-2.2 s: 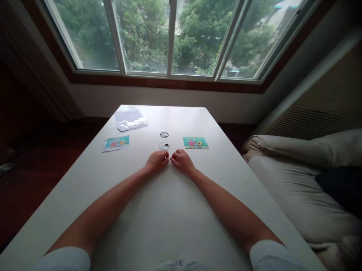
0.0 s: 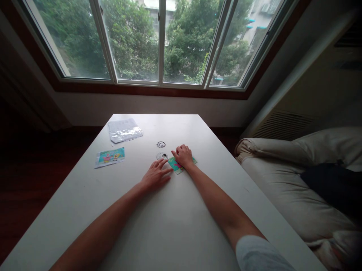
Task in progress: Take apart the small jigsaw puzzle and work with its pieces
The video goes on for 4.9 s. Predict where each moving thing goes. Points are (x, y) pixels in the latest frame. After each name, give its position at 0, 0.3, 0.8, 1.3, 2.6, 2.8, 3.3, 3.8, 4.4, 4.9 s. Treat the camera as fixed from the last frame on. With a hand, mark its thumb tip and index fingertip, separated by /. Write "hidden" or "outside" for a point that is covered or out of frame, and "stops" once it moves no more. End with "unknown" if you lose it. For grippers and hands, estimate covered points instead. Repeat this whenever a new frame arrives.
small colorful jigsaw puzzle: (182, 163) (176, 166) (170, 163) (165, 168) (146, 152) (147, 154) stops
left hand: (169, 178)/(174, 170) (163, 173)/(166, 166) (160, 172)/(164, 167) (154, 165)/(155, 161) (139, 151)/(141, 150) (137, 149)/(142, 150) (146, 154)/(145, 154) (144, 153)/(143, 152) (140, 152)/(142, 154) (143, 154)/(145, 155)
right hand: (173, 151)/(177, 153) (167, 154)/(168, 156) (163, 152)/(165, 154) (161, 158)/(162, 159) (150, 152)/(149, 151) (152, 154)/(151, 152) (151, 156)/(149, 152) (149, 159)/(148, 154) stops

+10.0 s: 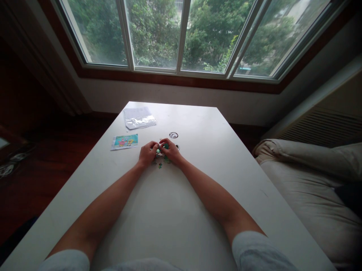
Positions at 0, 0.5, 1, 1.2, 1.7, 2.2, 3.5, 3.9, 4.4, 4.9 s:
left hand: (158, 145)/(160, 146) (154, 143)/(156, 144) (154, 143)/(155, 144) (155, 144)/(156, 145) (152, 144)/(152, 144) (159, 150)/(157, 148) (158, 145)/(158, 144) (158, 146)/(158, 144) (156, 145)/(156, 146) (161, 150)/(162, 150)
right hand: (160, 147)/(160, 144) (160, 149)/(159, 146) (160, 148)/(161, 147) (160, 148)/(161, 146) (162, 148)/(161, 146) (161, 147)/(161, 144) (161, 146)/(161, 145) (161, 146)/(161, 145) (166, 144)/(164, 143) (167, 140)/(165, 138)

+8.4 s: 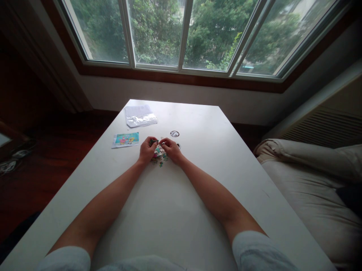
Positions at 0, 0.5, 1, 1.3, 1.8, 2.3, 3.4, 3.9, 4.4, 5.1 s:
left hand: (157, 143)/(156, 141) (158, 142)/(158, 142) (156, 143)/(157, 143) (156, 143)/(157, 142) (158, 144)/(158, 143) (150, 140)/(152, 139) (158, 145)/(159, 145) (159, 144)/(160, 144) (156, 144)/(159, 142) (151, 140)/(154, 140)
right hand: (162, 146)/(160, 144) (160, 146)/(160, 142) (162, 144)/(161, 142) (161, 145)/(160, 145) (163, 143)/(163, 144) (162, 148)/(160, 146) (163, 144)/(164, 146) (163, 144)/(163, 146) (164, 143)/(165, 145) (154, 160)/(157, 153)

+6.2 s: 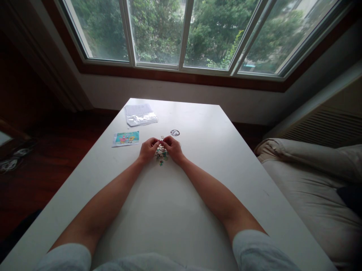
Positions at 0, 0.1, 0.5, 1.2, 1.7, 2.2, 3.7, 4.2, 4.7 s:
left hand: (159, 143)/(160, 144) (159, 143)/(160, 144) (153, 138)/(155, 142) (150, 137)/(153, 140) (159, 142)/(159, 143) (155, 140)/(155, 143) (156, 144)/(160, 142) (152, 144)/(157, 138) (152, 141)/(156, 138)
right hand: (162, 142)/(164, 143) (162, 142)/(164, 143) (163, 144)/(161, 142) (157, 151)/(156, 151) (162, 143)/(161, 145) (169, 140)/(166, 139) (166, 144)/(165, 143) (160, 150)/(161, 146) (161, 148)/(161, 148)

